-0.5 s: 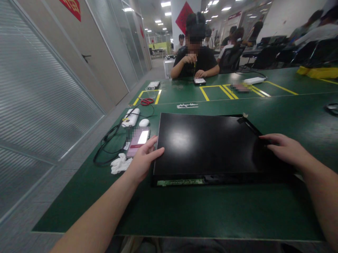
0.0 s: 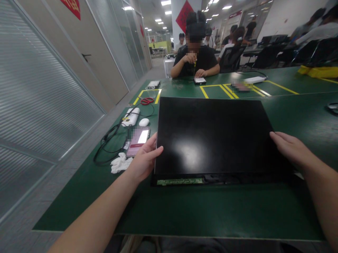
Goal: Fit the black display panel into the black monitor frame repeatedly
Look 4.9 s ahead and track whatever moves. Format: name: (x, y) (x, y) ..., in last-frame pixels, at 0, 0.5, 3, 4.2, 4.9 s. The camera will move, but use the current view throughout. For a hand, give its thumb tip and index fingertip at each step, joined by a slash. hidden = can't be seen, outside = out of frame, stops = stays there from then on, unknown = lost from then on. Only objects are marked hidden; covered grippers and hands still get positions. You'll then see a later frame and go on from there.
black display panel: (217, 136) (220, 132) (304, 119) (301, 118) (289, 112)
left hand: (166, 148)/(164, 130) (166, 145)/(160, 129) (180, 174)/(183, 157) (182, 193)/(190, 168) (176, 157)/(177, 144)
right hand: (268, 134)/(267, 135) (279, 128)/(273, 128) (313, 135)/(324, 130) (296, 134)/(302, 130) (331, 128)/outside

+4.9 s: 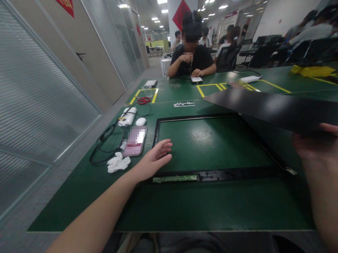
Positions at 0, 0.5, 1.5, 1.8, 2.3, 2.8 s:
black display panel: (280, 110) (237, 130) (199, 139) (200, 140) (203, 141) (203, 143)
left hand: (171, 156)/(173, 143) (155, 139)/(162, 137) (150, 139)/(151, 127) (151, 140)/(153, 128) (158, 142)/(157, 131) (159, 143)/(159, 132)

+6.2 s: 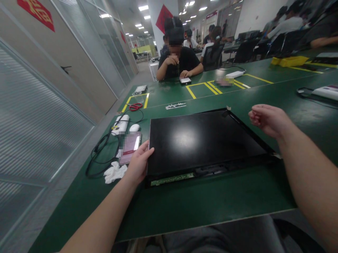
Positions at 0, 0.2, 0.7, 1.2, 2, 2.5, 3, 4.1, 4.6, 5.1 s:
left hand: (158, 150)/(156, 139) (158, 150)/(155, 138) (157, 150)/(156, 139) (156, 147)/(154, 136) (157, 149)/(155, 137) (158, 150)/(156, 138) (156, 150)/(154, 141) (156, 153)/(156, 146) (156, 153)/(156, 146) (157, 153)/(154, 141)
right hand: (248, 107)/(254, 110) (249, 118)/(252, 120) (248, 128)/(245, 129) (247, 129)/(244, 131) (248, 130)/(245, 131) (247, 129)/(245, 132) (248, 130)/(245, 132) (248, 130)/(245, 131) (247, 131)/(246, 131) (247, 131)/(249, 133)

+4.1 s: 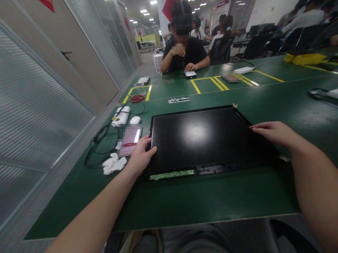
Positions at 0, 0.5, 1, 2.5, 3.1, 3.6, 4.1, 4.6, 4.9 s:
left hand: (156, 148)/(156, 140) (156, 147)/(157, 140) (157, 147)/(155, 135) (161, 169)/(165, 147) (157, 154)/(160, 141) (156, 154)/(160, 142) (152, 148)/(154, 137) stops
right hand: (253, 130)/(250, 131) (252, 130)/(250, 130) (252, 131)/(253, 133) (258, 134)/(253, 131) stops

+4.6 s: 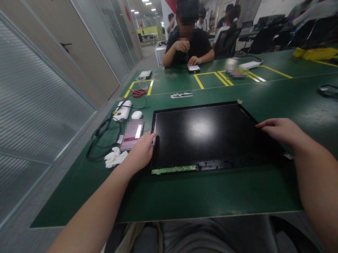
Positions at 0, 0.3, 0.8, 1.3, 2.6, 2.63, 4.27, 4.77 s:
black display panel: (207, 134) (207, 133) (206, 132) (205, 131) (206, 131) (206, 131) (279, 91) hidden
left hand: (152, 144)/(156, 134) (152, 144)/(158, 133) (152, 141)/(149, 129) (152, 138)/(149, 129) (162, 143)/(158, 133) (162, 143)/(158, 133) (176, 178)/(183, 156) (176, 172)/(182, 161)
right hand: (264, 129)/(257, 129) (263, 129)/(257, 129) (264, 128)/(257, 129) (263, 128)/(257, 129) (260, 128)/(256, 128) (259, 128)/(256, 127) (337, 100)/(314, 83) unknown

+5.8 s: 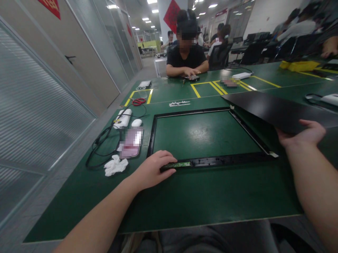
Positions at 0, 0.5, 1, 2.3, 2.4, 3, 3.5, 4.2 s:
black display panel: (283, 110) (283, 112) (284, 107) (198, 130) (198, 131) (201, 133) stops
left hand: (174, 170)/(178, 164) (174, 170)/(178, 164) (172, 162)/(175, 155) (150, 139)/(148, 128) (150, 139)/(146, 130) (157, 141)/(149, 134) (158, 142)/(149, 134) (159, 142)/(150, 135)
right hand: (298, 123)/(301, 119) (287, 130)/(294, 125) (296, 118)/(304, 114) (257, 128)/(252, 125) (259, 128)/(253, 125) (258, 128)/(253, 125) stops

